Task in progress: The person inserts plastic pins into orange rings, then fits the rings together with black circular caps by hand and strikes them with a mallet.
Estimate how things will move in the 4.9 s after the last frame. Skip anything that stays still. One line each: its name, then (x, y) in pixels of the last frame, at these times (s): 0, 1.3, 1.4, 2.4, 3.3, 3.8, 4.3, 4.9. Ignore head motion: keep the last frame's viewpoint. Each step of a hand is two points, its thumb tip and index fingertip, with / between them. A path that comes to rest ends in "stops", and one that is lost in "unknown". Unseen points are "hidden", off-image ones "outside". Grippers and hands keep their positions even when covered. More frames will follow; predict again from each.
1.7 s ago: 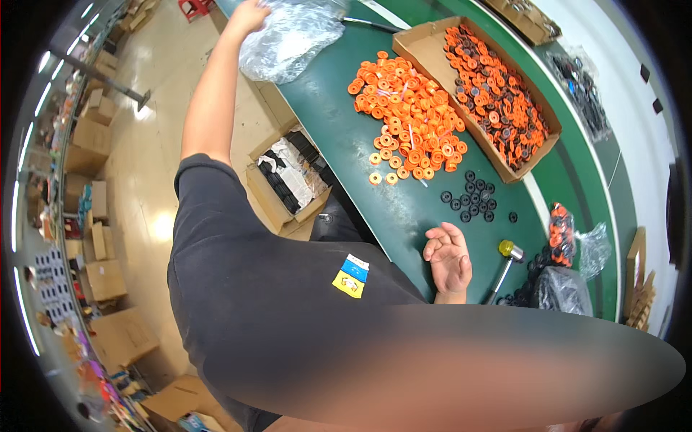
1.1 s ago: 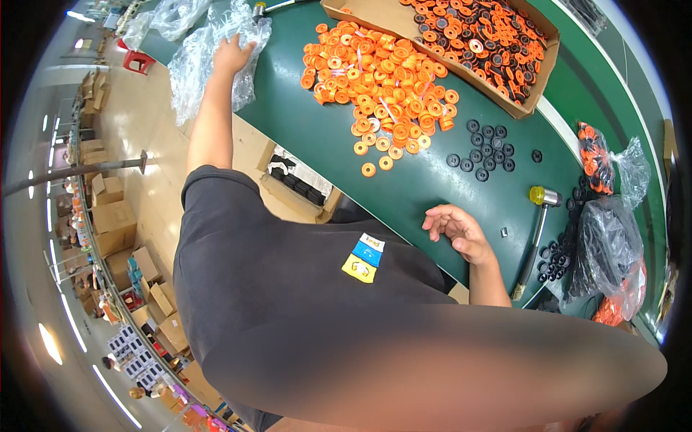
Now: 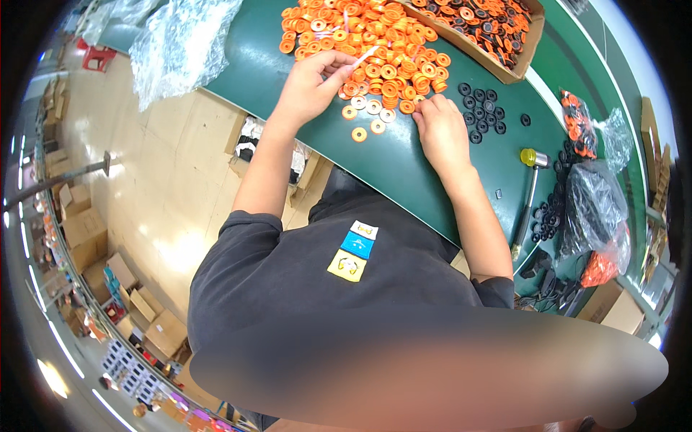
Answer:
white plastic pin: (363, 58) hidden hidden (251, 35) stops
white plastic pin: hidden hidden hidden hidden (333, 46) (316, 83) (317, 81) (256, 56)
left hand: (349, 72)/(353, 64) (345, 67)/(340, 61) (266, 34)/(263, 34) (319, 32)/(314, 28) (311, 24)/(320, 9) (250, 29)/(248, 26) (300, 88)/(293, 85) (249, 75)/(245, 73)
right hand: (416, 119)/(422, 112) (421, 170)/(431, 144) (427, 184)/(430, 170) (429, 202)/(429, 200) unknown

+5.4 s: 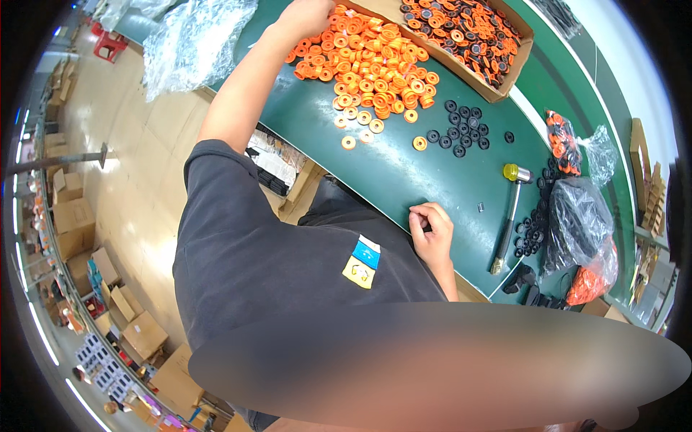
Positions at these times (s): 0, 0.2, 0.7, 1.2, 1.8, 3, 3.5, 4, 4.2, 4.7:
white plastic pin: hidden hidden hidden (348, 13) (345, 4) (356, 31) (359, 37) (364, 32) (362, 30) (314, 22)
white plastic pin: hidden hidden hidden (423, 65) (414, 55) (380, 65) (377, 67) (391, 59) (381, 60) (382, 53)
left hand: (324, 16)/(324, 15) (322, 18)/(323, 18) (323, 28)/(324, 22) (342, 13)/(344, 6) (337, 2)/(334, 1) (349, 36)/(343, 31) (347, 39)/(340, 35) (346, 35)/(345, 31) (344, 36)/(344, 31) (324, 10)/(308, 12)
right hand: (414, 213)/(415, 210) (414, 212)/(415, 208) (426, 85)/(428, 77) (411, 69)/(421, 64) (409, 64)/(415, 56) (385, 69)/(386, 63) (381, 70)/(385, 67) (389, 68)/(386, 58) (383, 68)/(383, 61) (390, 60)/(385, 57)

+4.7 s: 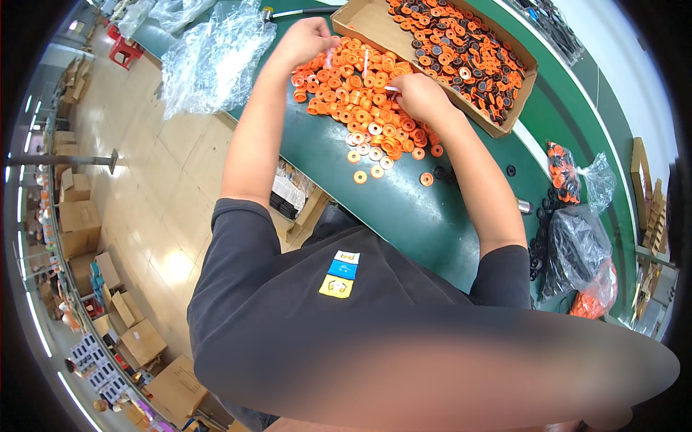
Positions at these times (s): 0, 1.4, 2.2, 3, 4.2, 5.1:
white plastic pin: (393, 89) (423, 86) hidden hidden hidden hidden
left hand: (339, 44)/(323, 45) (353, 60)/(352, 55) (336, 121)/(327, 88) (374, 151)/(377, 123) (372, 115)/(372, 110) (355, 98)/(353, 95)
right hand: (399, 96)/(396, 93) (430, 61)/(420, 69) (328, 176)/(344, 138) (387, 119)/(391, 115) (385, 118)/(389, 116) (387, 114)/(391, 108)

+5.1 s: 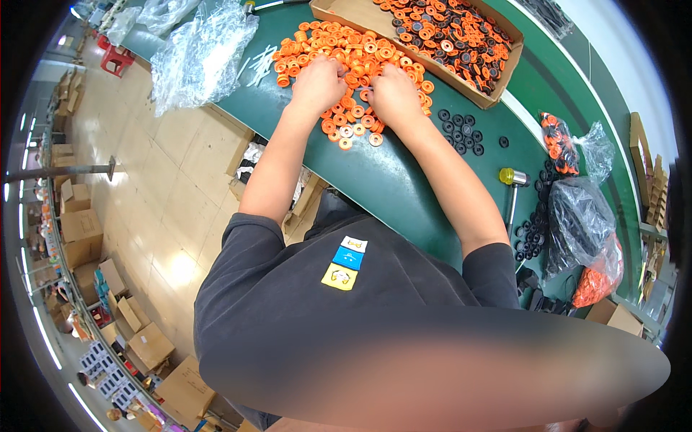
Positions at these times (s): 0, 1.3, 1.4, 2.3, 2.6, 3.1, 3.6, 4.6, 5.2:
orange ring: (424, 154) (424, 154) (424, 154) (424, 154) (424, 154) (424, 154) (427, 153) (475, 153) (477, 160)
black circular cap: (503, 141) (503, 141) (503, 141) (503, 141) (503, 141) (503, 141) (503, 141) (499, 142) (493, 169)
white plastic pin: hidden (364, 104) (348, 95) (274, 50) hidden hidden hidden hidden hidden
left hand: (339, 79)/(337, 76) (367, 94)/(367, 98) (341, 82)/(346, 90) (279, 53)/(266, 45) (343, 99)/(350, 83) (346, 108)/(341, 86) (423, 157)/(429, 148) (471, 155)/(479, 146) (471, 166)/(479, 153)
right hand: (372, 92)/(376, 86) (367, 114)/(368, 108) (360, 95)/(360, 87) (355, 57)/(357, 52) (363, 102)/(362, 93) (469, 220)/(480, 207) (467, 219)/(476, 208) (497, 143)/(499, 136) (482, 173)/(492, 158)

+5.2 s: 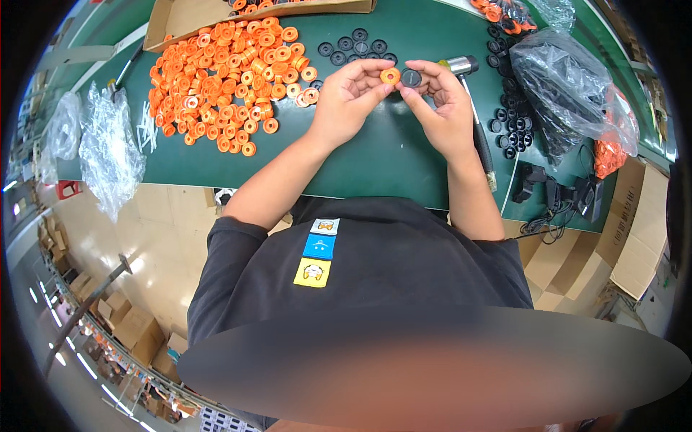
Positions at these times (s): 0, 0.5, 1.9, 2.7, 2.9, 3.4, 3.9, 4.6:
orange ring: (390, 76) (389, 77) (390, 84) (392, 77) (392, 78) (390, 78) (391, 77) (379, 38)
black circular cap: (411, 78) (403, 78) (395, 82) (393, 82) (392, 83) (390, 83) (392, 72) (380, 33)
left hand: (388, 87)/(391, 65) (385, 86)/(390, 66) (380, 85)/(389, 69) (384, 83)/(390, 69) (385, 83)/(388, 71) (385, 80)/(388, 70) (387, 81)/(385, 66) (365, 39)/(367, 27)
right hand: (403, 88)/(407, 64) (399, 91)/(403, 64) (396, 93)/(398, 72) (394, 87)/(394, 73) (394, 87)/(392, 77) (394, 83)/(390, 74) (399, 81)/(394, 68) (392, 90)/(399, 67)

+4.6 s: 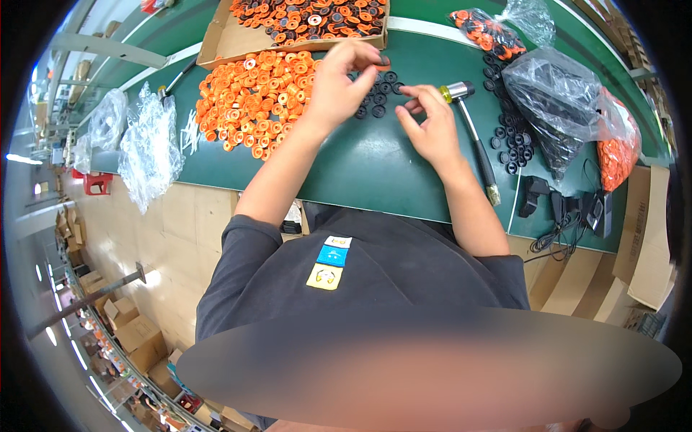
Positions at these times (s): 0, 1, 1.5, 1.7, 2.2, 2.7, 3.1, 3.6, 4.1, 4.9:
yellow-faced mallet: (474, 134) (447, 160) (447, 165) (448, 166) (471, 132) stops
orange ring: (383, 65) (405, 128) (405, 128) (405, 128) hidden hidden hidden hidden hidden hidden
black circular cap: (384, 60) (405, 126) (405, 126) (405, 126) hidden hidden hidden hidden hidden hidden
orange ring: (331, 116) (331, 116) (331, 116) (331, 116) (331, 116) (338, 115) (380, 110) (381, 102) (386, 98) (396, 104)
black circular cap: hidden hidden hidden hidden (376, 111) (376, 111) (392, 114) (412, 118) (417, 111) (407, 106)
left hand: (374, 67)/(374, 57) (384, 115)/(386, 106) (383, 112)/(383, 102) (401, 129)/(405, 108) (349, 25)/(340, 7) (341, 128)/(336, 105) (374, 115)/(375, 106) (375, 100)/(384, 111) (384, 100)/(393, 107) (391, 106)/(397, 94)
right hand: (398, 111)/(403, 91) (446, 167)/(441, 154) (447, 171)/(438, 158) (448, 172)/(440, 159) (467, 141)/(475, 119) (387, 143)/(382, 117) (392, 125)/(392, 109) (403, 127)/(410, 116) (410, 121)/(416, 108) (403, 118)/(406, 98)

